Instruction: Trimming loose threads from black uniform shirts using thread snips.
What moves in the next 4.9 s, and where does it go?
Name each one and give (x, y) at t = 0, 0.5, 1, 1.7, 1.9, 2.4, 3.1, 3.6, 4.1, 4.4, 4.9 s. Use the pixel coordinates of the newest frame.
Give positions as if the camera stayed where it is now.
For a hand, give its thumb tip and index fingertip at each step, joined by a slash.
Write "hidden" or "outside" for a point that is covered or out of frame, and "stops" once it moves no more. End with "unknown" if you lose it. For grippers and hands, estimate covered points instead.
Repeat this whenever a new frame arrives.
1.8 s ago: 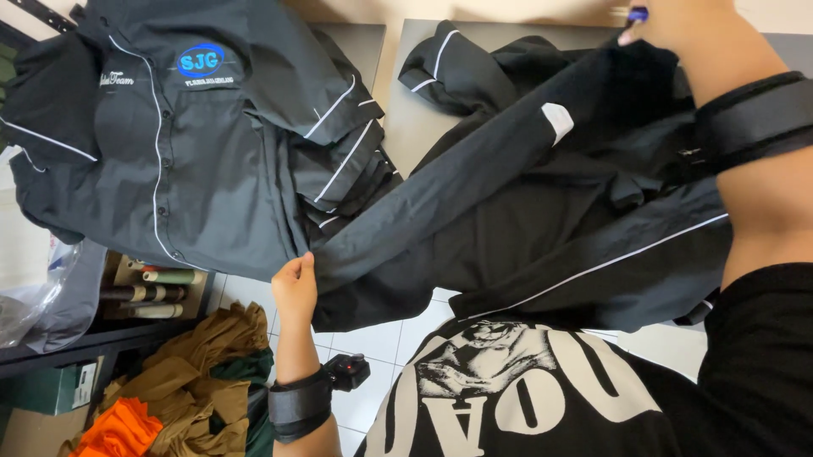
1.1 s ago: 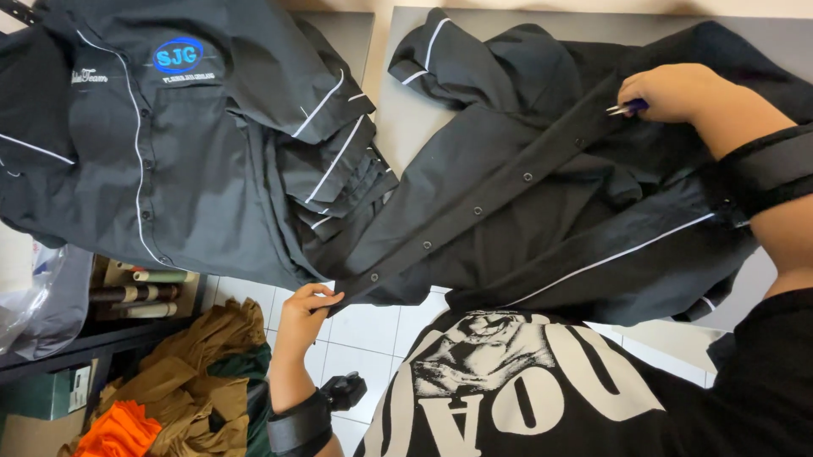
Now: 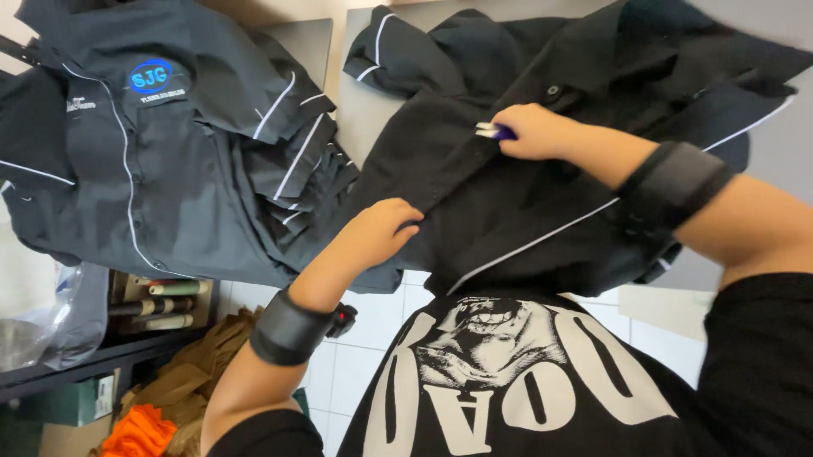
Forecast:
black uniform shirt with white piping: (546, 171) (526, 157) (523, 161) (526, 165) (521, 171) (519, 177) (510, 174) (514, 176) (497, 173) (487, 171) (494, 185)
blue thread snips: (498, 131) (466, 150) (458, 134) (477, 117) (479, 128) (468, 147) (451, 144) (488, 137) (729, 199) (729, 235) (727, 221)
left hand: (416, 229)/(419, 216) (437, 221)/(435, 205) (448, 169)/(444, 159) (457, 141)/(452, 136) (455, 140)/(450, 133) (451, 138)/(449, 139) (448, 132)/(447, 136) (445, 137)/(444, 143) (363, 288)/(351, 290) (342, 298)/(346, 282) (296, 250)/(314, 244)
right hand: (500, 147)/(494, 130) (458, 165)/(461, 154) (452, 145)/(460, 143) (461, 136)/(480, 111) (476, 138)/(481, 122) (469, 152)/(476, 143) (461, 147)/(473, 142) (492, 142)/(500, 134) (717, 194)/(735, 192) (718, 230)/(738, 227) (711, 220)/(738, 208)

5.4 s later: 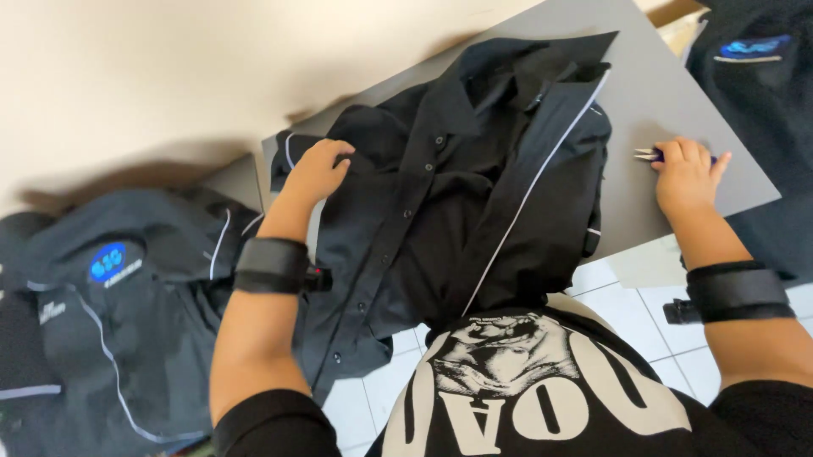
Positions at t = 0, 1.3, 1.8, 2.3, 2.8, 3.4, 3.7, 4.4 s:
black uniform shirt with white piping: (457, 197) (488, 143) (473, 167) (475, 174) (473, 150) (456, 178) (454, 180) (476, 156)
blue thread snips: (654, 155) hidden outside stops
left hand: (347, 162)/(351, 152) (367, 117)/(354, 104) (318, 91)/(319, 83) (331, 137)/(326, 138) (424, 164)/(425, 153) (402, 261)/(401, 250) (405, 256)/(403, 244) (387, 222)/(390, 205)
right hand: (656, 164)/(661, 154) (582, 90)/(579, 80) (547, 97)/(539, 95) (637, 85)/(633, 84) (534, 96)/(521, 99) (505, 114)/(505, 112) (512, 96)/(508, 97) (697, 100)/(697, 98)

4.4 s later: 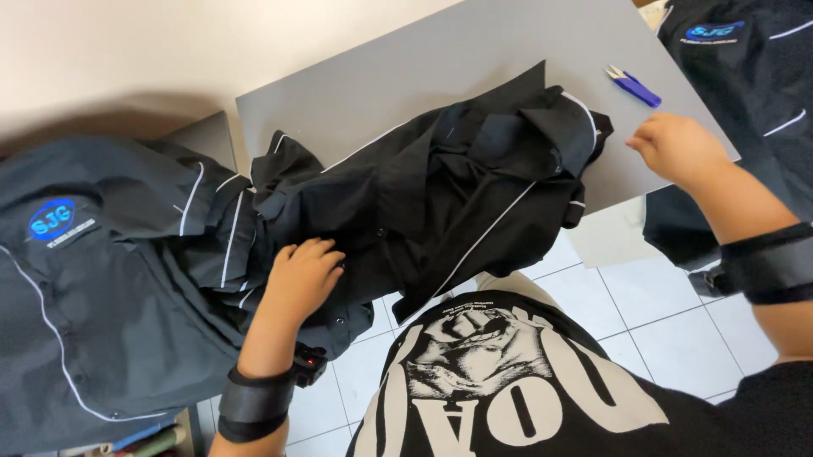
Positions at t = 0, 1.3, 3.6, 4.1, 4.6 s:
black uniform shirt with white piping: (426, 203) (414, 233) (429, 265) (439, 177) (443, 162)
left hand: (338, 272)/(340, 254) (239, 209)/(236, 192) (86, 292)/(100, 277) (173, 103)/(184, 114) (261, 31)/(243, 10)
right hand: (631, 142)/(632, 139) (571, 234)/(554, 216) unknown

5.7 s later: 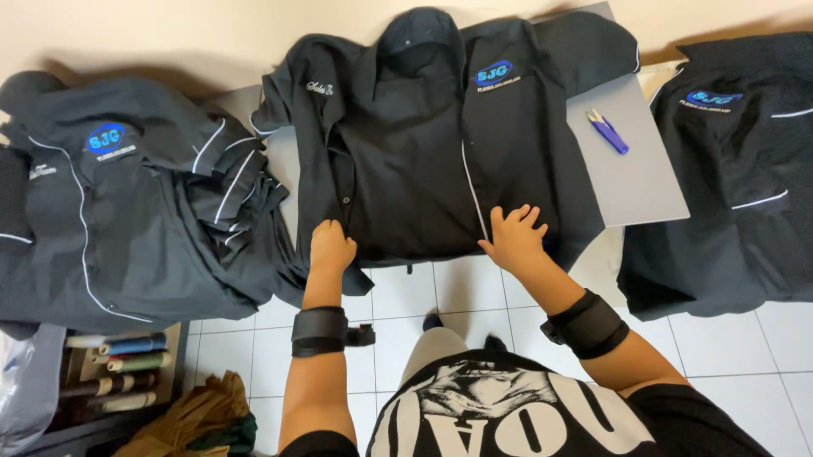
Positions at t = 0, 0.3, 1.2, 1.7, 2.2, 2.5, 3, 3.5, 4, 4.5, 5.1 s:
black uniform shirt with white piping: (438, 152) (431, 153) (431, 159) (423, 158) (459, 166) (456, 165) (454, 167) (453, 172) (455, 188) (447, 208) (429, 208)
left hand: (349, 237)/(339, 232) (343, 243)/(346, 217) (330, 241)/(335, 228) (328, 252)/(340, 231) (338, 257)/(346, 236) (338, 262)/(345, 241) (336, 262)/(341, 241) (330, 257)/(327, 243) (305, 240)/(312, 228) (284, 287)/(285, 257) (246, 298)/(243, 296)
right hand: (482, 244)/(504, 213) (506, 243)/(509, 216) (509, 236)/(520, 234) (615, 196)/(611, 207) (724, 165)/(717, 170) (702, 187)/(712, 168) (725, 219)/(721, 216) (705, 212)/(705, 212) (612, 259)/(629, 220) (611, 296)/(631, 251) (607, 280)/(629, 236)

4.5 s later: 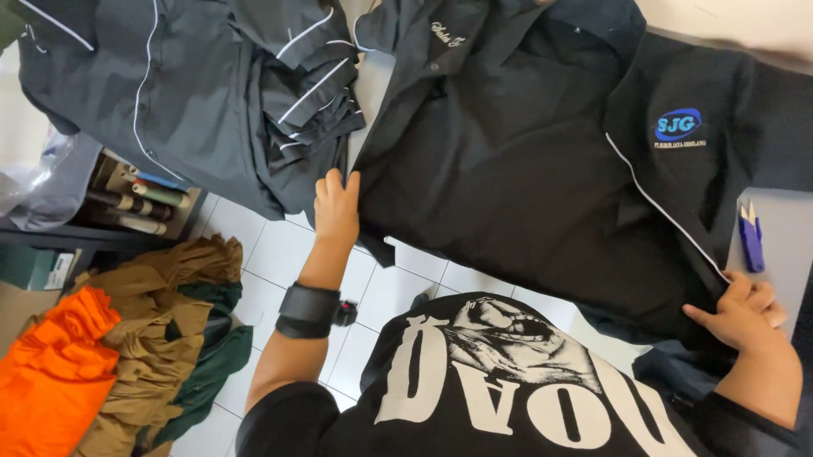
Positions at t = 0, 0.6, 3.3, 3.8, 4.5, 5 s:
black uniform shirt with white piping: (540, 165) (519, 158) (501, 111) (517, 107) (540, 120) (535, 130)
left hand: (347, 204)/(355, 173) (308, 203)/(305, 201) (198, 138)/(201, 141) (223, 139)/(223, 141) (421, 246)/(421, 241) (425, 265)/(429, 256)
right hand: (685, 310)/(732, 271) (685, 291)/(735, 252) unknown

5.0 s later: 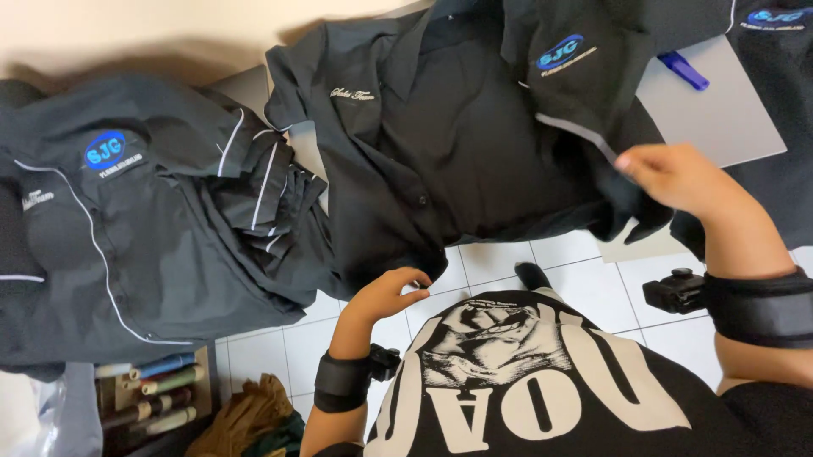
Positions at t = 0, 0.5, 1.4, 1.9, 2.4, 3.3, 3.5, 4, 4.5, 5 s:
black uniform shirt with white piping: (470, 133) (474, 155) (474, 155) (474, 155) (474, 155) (474, 155) (461, 174) (477, 206) (472, 193) (477, 184)
blue thread snips: (682, 70) (682, 70) (713, 92) outside outside outside stops
left hand: (427, 289)/(426, 280) (353, 261)/(355, 248) (368, 279)/(358, 262) (355, 289)/(347, 271) (346, 289)/(347, 279) (335, 231)/(332, 222) (319, 179)/(317, 169) (308, 167)/(289, 175) (275, 156)/(253, 149) (400, 96)/(381, 79)
right hand: (622, 166)/(621, 167) (740, 128)/(751, 128) (697, 136)/(713, 132) outside outside (522, 17)/outside (461, 63)/(465, 51) (435, 71)/(417, 68) (460, 58)/(464, 47) (454, 122)/(483, 106)

